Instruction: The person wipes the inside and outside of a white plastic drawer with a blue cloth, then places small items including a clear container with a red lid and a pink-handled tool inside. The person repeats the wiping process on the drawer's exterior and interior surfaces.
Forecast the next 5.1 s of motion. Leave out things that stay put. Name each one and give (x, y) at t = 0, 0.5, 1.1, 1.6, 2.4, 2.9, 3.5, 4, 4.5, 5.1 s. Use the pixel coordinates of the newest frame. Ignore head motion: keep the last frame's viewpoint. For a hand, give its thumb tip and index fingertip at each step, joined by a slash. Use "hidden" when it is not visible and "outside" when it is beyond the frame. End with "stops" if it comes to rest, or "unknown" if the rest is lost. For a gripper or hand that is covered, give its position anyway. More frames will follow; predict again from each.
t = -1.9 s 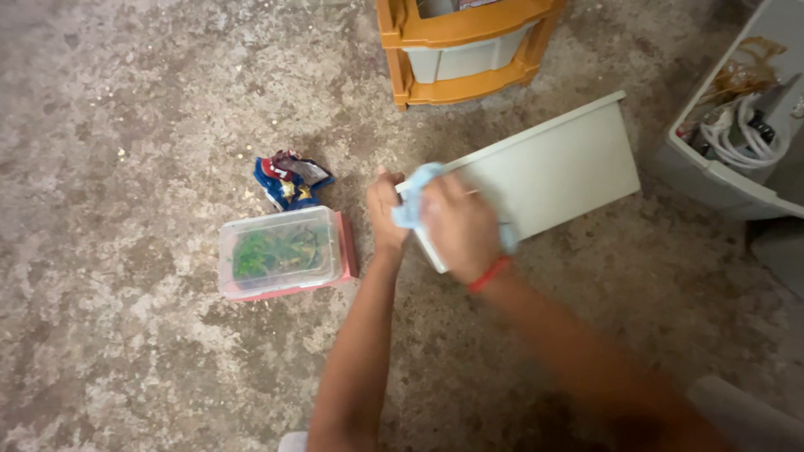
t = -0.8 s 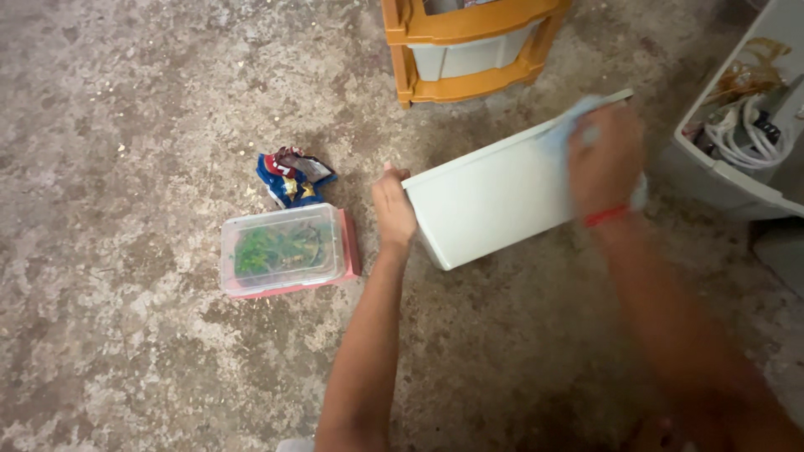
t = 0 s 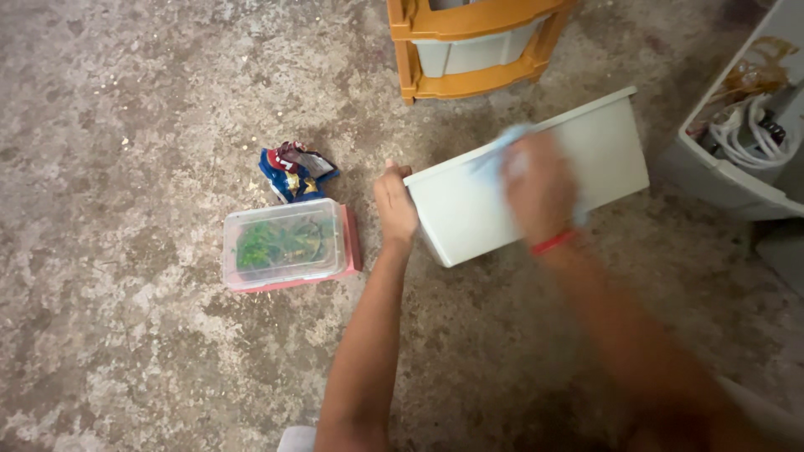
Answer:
light blue cloth: (515, 166) (502, 171) (627, 128) (455, 191) (496, 180) (586, 136) (440, 188) (635, 119) (449, 191) (531, 159)
right hand: (510, 161)/(516, 154) (496, 166)/(502, 155) (630, 120)/(634, 110) (430, 191)/(439, 179) (474, 175)/(483, 162) (576, 126)/(585, 122) (418, 195)/(424, 184) (640, 107)/(646, 96) (431, 197)/(436, 188) (513, 154)/(518, 146)

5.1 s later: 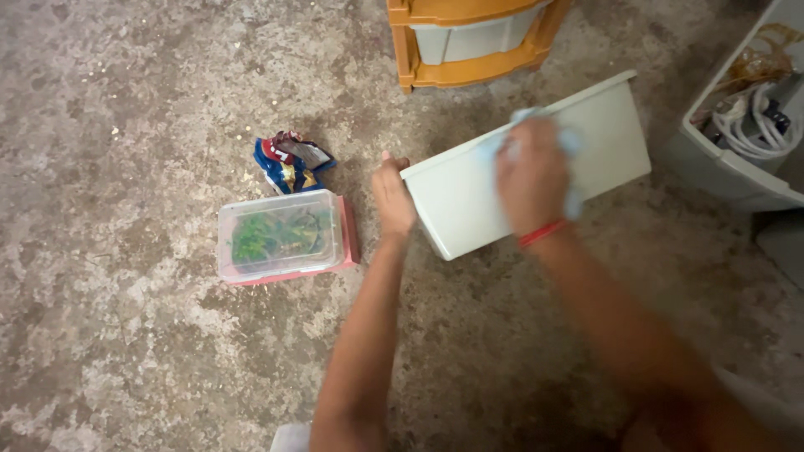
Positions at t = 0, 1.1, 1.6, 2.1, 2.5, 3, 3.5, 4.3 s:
white plastic drawer: (525, 168) (591, 148) (553, 148) (535, 154) stops
light blue cloth: (528, 153) (747, 90) (488, 146) (540, 169) (519, 151) (587, 138) (550, 147) (542, 156)
left hand: (388, 158)/(408, 173) (471, 107)/(481, 154) (403, 90)/(430, 129) (416, 77)/(428, 124) (417, 84)/(428, 124) stops
right hand: (509, 148)/(514, 140) (764, 63)/(776, 56) (455, 157)/(453, 137) (500, 164)/(505, 154) (513, 129)/(505, 117) (616, 106)/(617, 93) (561, 113)/(563, 100) (541, 123)/(543, 107)

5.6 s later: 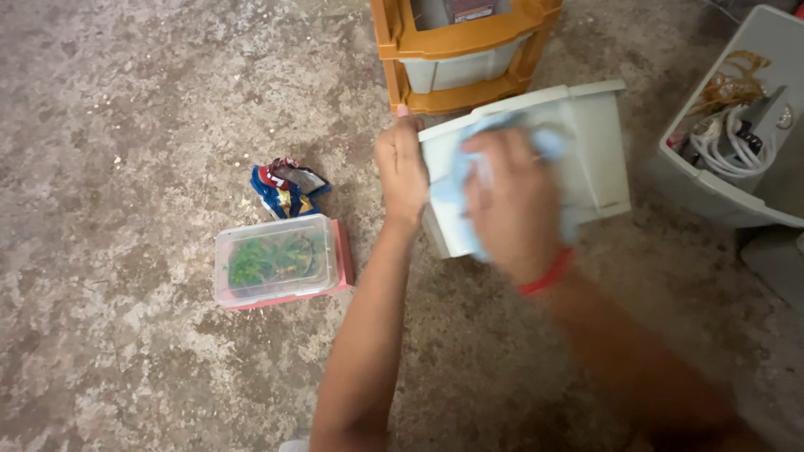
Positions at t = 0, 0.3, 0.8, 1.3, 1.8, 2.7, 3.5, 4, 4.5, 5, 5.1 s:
white plastic drawer: (525, 169) (518, 171) (530, 171) (524, 169) (529, 170) (522, 172) (522, 173) (537, 199) (539, 195) (529, 195) (532, 193)
light blue cloth: (484, 176) (532, 166) (490, 178) (605, 148) (461, 180) (569, 156) (630, 140) (475, 216) (476, 215) (574, 173) (507, 196)
left hand: (402, 116)/(416, 151) (402, 113)/(416, 152) (404, 116)/(416, 155) (406, 112)/(417, 153) (404, 114)/(417, 154) (404, 116)/(417, 156) (416, 116)/(424, 132) (382, 185)/(402, 200) (389, 169)/(404, 193) (390, 169)/(408, 179) (390, 171)/(410, 181)
right hand: (476, 173)/(472, 155) (544, 130)/(544, 117) (485, 176)/(486, 159) (638, 122)/(638, 108) (464, 185)/(461, 168) (599, 125)/(596, 111) (648, 116)/(649, 99) (458, 215)/(455, 206) (473, 203)/(466, 194) (578, 165)/(580, 150) (502, 185)/(502, 169)

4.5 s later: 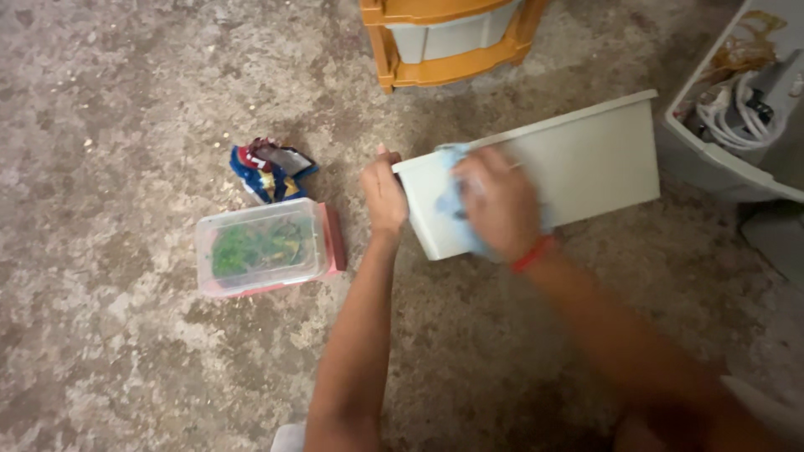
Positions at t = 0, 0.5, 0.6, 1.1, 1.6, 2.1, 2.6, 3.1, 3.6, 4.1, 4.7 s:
white plastic drawer: (538, 175) (527, 176) (530, 174) (523, 178) (530, 178) (526, 177) (530, 176) (524, 170) (533, 174) (519, 175) (521, 170)
light blue cloth: (471, 198) (575, 152) (504, 177) (579, 151) (431, 203) (626, 142) (418, 200) (620, 130) (431, 197) (602, 134) (525, 165)
left hand: (380, 150)/(397, 174) (380, 150)/(400, 160) (380, 152)/(402, 162) (380, 152)/(400, 163) (380, 153)/(402, 179) (381, 152)/(400, 163) (382, 152)/(407, 168) (381, 153)/(401, 159) stops
right hand: (468, 186)/(461, 177) (579, 143)/(583, 127) (499, 166)/(499, 149) (590, 142)/(589, 132) (424, 200)/(420, 188) (652, 126)/(652, 118) (407, 200)/(406, 188) (639, 118)/(640, 103) (426, 196)/(424, 188) (611, 134)/(613, 115) (531, 156)/(523, 142)

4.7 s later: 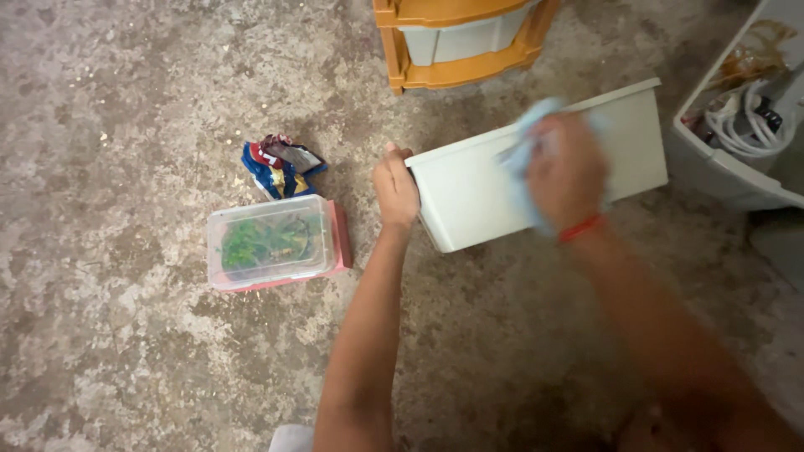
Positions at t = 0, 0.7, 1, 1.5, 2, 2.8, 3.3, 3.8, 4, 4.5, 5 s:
light blue cloth: (540, 161) (432, 197) (556, 154) (540, 159) (540, 155) (431, 201) (637, 124) (427, 200) (516, 164) (550, 149) (536, 150)
left hand: (391, 146)/(411, 155) (397, 148)/(413, 176) (394, 148)/(413, 155) (397, 148)/(416, 153) (392, 147)/(412, 155) (395, 149)/(410, 179) (397, 149)/(418, 159) (396, 147)/(412, 174) (397, 149)/(418, 162) (397, 148)/(419, 167) (395, 150)/(414, 157)
right hand: (547, 152)/(540, 138) (425, 196)/(424, 181) (566, 138)/(567, 131) (535, 152)/(538, 137) (551, 141)/(554, 134) (424, 199)/(426, 188) (663, 109)/(666, 102) (421, 198)/(424, 185) (526, 148)/(530, 142) (551, 141)/(558, 127) (542, 137)/(546, 131)

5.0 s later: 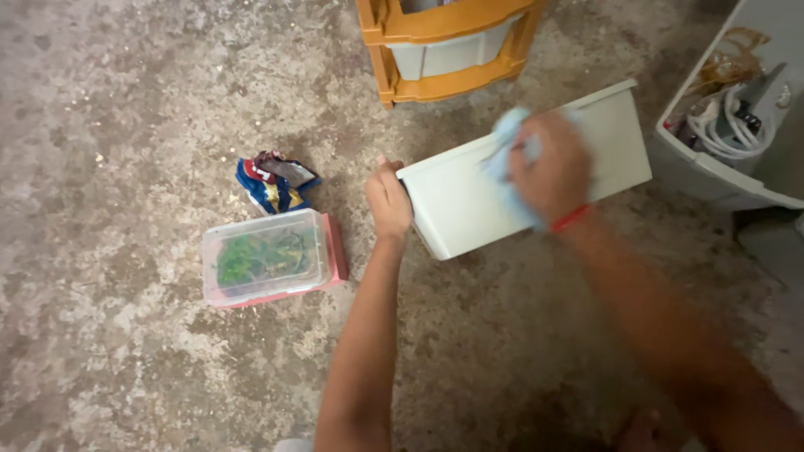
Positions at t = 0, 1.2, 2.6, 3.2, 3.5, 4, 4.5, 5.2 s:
white plastic drawer: (524, 172) (521, 173) (550, 216) (568, 181) (545, 144) (549, 126) (546, 118) (545, 118)
light blue cloth: (518, 161) (610, 129) (617, 107) (621, 126) (616, 95) (529, 140) (501, 137) (543, 122)
left hand: (383, 163)/(402, 169) (383, 160)/(404, 180) (401, 189)/(418, 187) (495, 95)/(505, 122) (414, 85)/(431, 139) (422, 93)/(439, 100) (429, 93)/(441, 96) (426, 95)/(446, 100)
right hand: (523, 149)/(527, 143) (634, 110)/(636, 102) (632, 87)/(633, 98) (505, 91)/(526, 97) (638, 35)/(637, 29) (522, 115)/(526, 109) (496, 114)/(510, 94) (553, 86)/(564, 73)

